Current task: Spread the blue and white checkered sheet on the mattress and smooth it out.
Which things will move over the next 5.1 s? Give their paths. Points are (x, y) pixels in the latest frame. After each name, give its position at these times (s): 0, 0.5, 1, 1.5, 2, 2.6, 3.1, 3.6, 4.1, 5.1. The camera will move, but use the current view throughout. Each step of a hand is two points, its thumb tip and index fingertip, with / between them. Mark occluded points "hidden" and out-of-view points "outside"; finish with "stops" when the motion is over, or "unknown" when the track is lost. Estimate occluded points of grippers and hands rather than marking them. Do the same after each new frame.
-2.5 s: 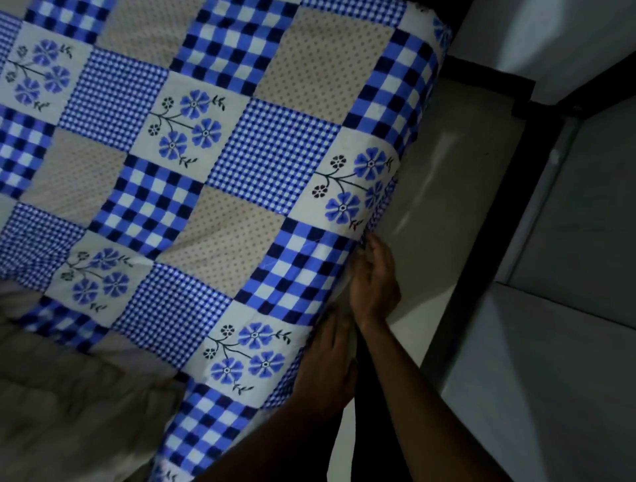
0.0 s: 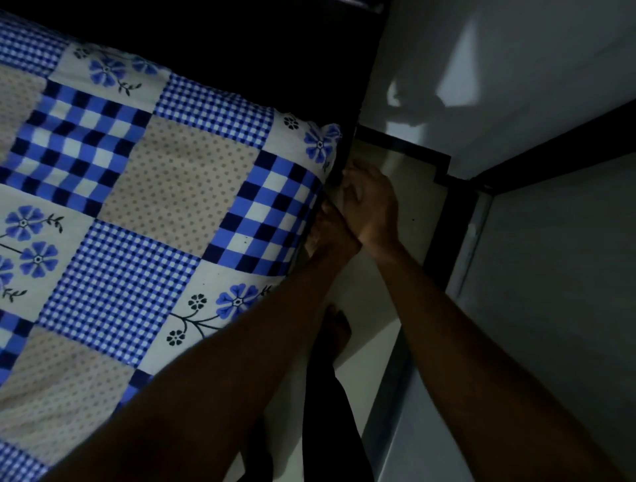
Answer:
blue and white checkered patchwork sheet: (139, 219) (112, 248) (113, 280) (111, 297) (131, 300) (117, 282) (51, 364) outside outside outside
left hand: (355, 221)/(322, 200) (331, 318)/(295, 277) (316, 324)/(292, 282) (313, 375)/(273, 334) (318, 328)/(273, 310) (314, 329)/(287, 288) outside outside outside outside
right hand: (343, 186)/(339, 175) (317, 203)/(321, 175) (298, 277)/(303, 256) (294, 300)/(291, 288) (305, 292)/(292, 267) (301, 291)/(296, 289) (256, 433)/(256, 407) (213, 473)/(213, 452) outside outside

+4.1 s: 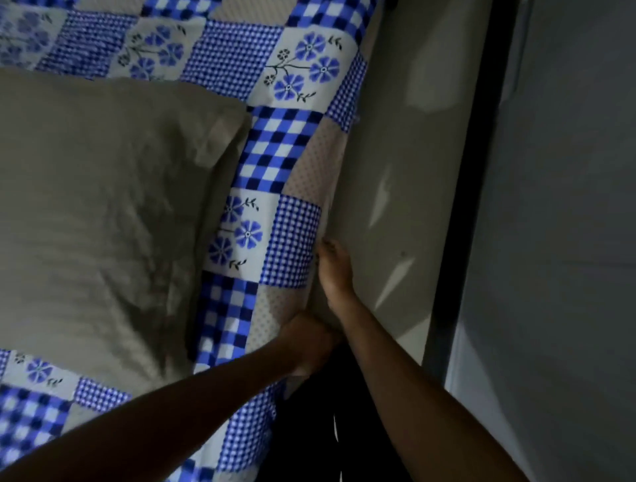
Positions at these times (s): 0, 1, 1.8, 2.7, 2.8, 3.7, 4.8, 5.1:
blue and white checkered patchwork sheet: (243, 219) outside outside outside outside outside outside outside
left hand: (328, 341)/(325, 337) outside outside outside outside outside outside outside
right hand: (318, 242)/(315, 241) (268, 420)/(268, 410) outside outside outside outside outside outside

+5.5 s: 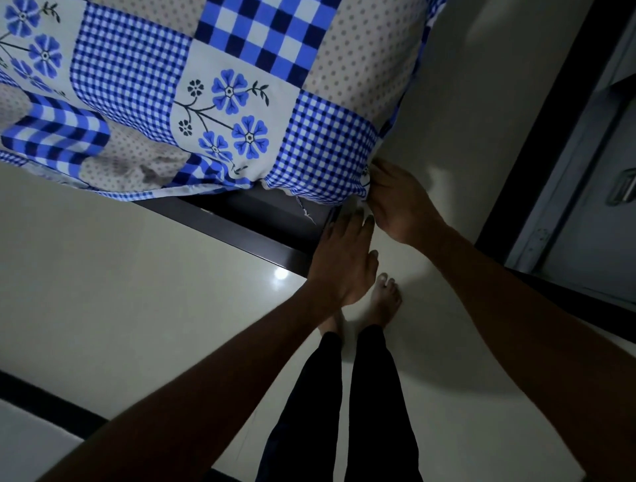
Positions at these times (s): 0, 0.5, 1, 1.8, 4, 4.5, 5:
blue and white checkered patchwork sheet: (209, 89) (222, 100) (200, 78) (157, 36) (139, 53) (124, 39) (93, 23)
left hand: (373, 250)/(365, 217) (382, 218)/(359, 195) (335, 246)/(339, 228) (162, 173)/(181, 161) unknown
right hand: (366, 191)/(362, 190) (390, 190)/(384, 189) (355, 216)/(352, 192) (217, 189)/(232, 201) (169, 160)/(186, 156) (122, 153)/(148, 152) (112, 140)/(137, 136)

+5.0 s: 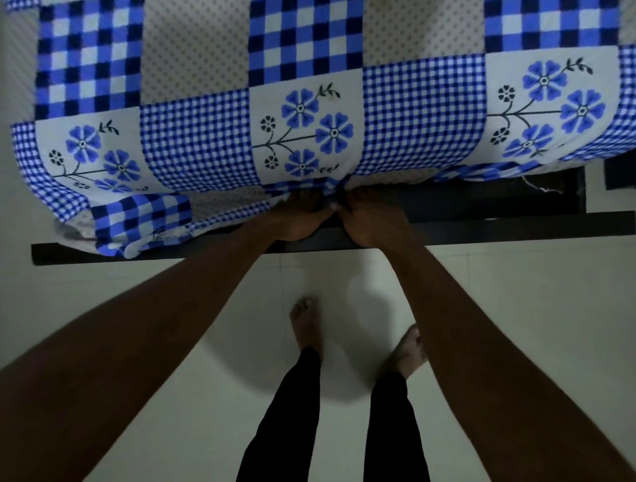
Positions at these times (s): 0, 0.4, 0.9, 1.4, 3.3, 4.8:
blue and white checkered patchwork sheet: (303, 104) (302, 86) (305, 88) (297, 96) (221, 87) (121, 46)
left hand: (336, 200)/(324, 184) (311, 211)/(313, 198) (312, 195)/(313, 182) (278, 203)/(273, 192) (132, 214)/(143, 210) (9, 182)/(44, 176)
right hand: (340, 205)/(345, 195) (308, 209)/(312, 188) (312, 223)/(311, 221) (287, 215)/(290, 198) (147, 217)/(163, 202) (68, 205)/(101, 183)

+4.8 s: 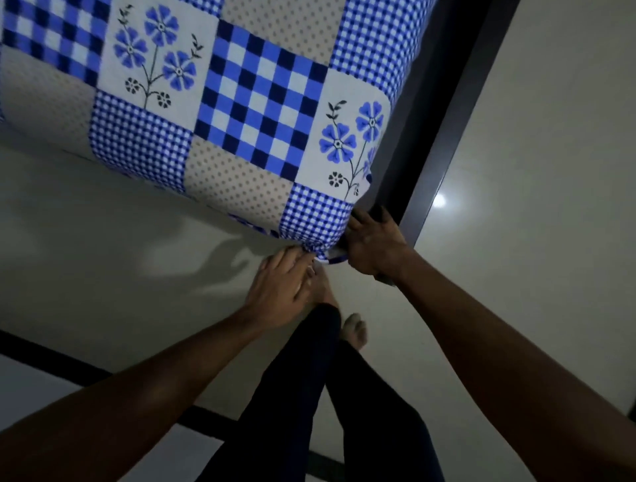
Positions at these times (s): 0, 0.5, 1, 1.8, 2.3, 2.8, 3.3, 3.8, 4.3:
blue and white checkered patchwork sheet: (238, 104) (237, 119) (217, 134) (202, 125) (204, 132) (208, 130) (210, 126) (211, 139) (191, 124)
left hand: (305, 282)/(309, 255) (307, 261)/(310, 241) (301, 271)/(313, 239) (292, 268)/(301, 234) (307, 253)/(309, 229) (302, 264)/(309, 232) (306, 261)/(305, 237) (311, 261)/(312, 237) (261, 267)/(260, 231)
right hand: (344, 247)/(329, 217) (323, 258)/(323, 225) (328, 256)/(326, 219) (299, 259)/(308, 226) (310, 253)/(317, 234) (312, 256)/(317, 223) (319, 248)/(321, 217) (325, 277)/(329, 239) (303, 254)/(316, 231)

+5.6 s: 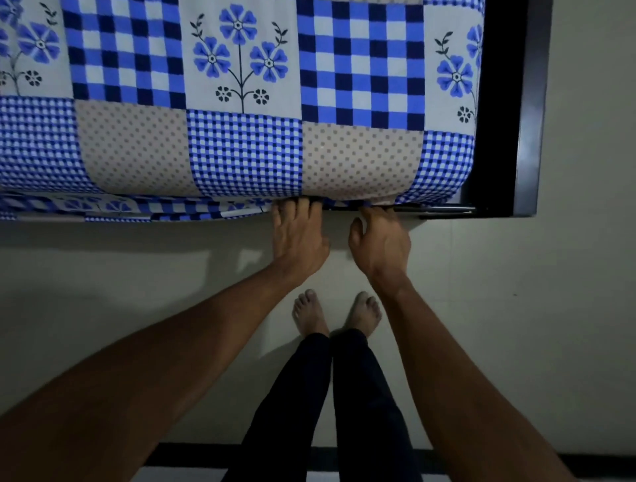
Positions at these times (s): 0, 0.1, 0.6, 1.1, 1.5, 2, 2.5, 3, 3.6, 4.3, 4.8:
left hand: (322, 243)/(314, 210) (322, 239)/(315, 208) (323, 256)/(324, 215) (336, 233)/(327, 202) (319, 234)/(316, 204) (313, 236)/(310, 206) (263, 248)/(251, 207) (270, 235)/(264, 202) (237, 247)/(228, 201) (222, 236)/(214, 203) (207, 237)/(195, 201)
right hand: (360, 227)/(361, 218) (354, 233)/(349, 220) (332, 227)/(331, 206) (362, 241)/(367, 206) (364, 229)/(364, 212) (317, 232)/(311, 217) (272, 237)/(275, 202) (271, 228)/(273, 205) (253, 232)/(262, 204) (260, 240)/(252, 200) (221, 237)/(231, 202)

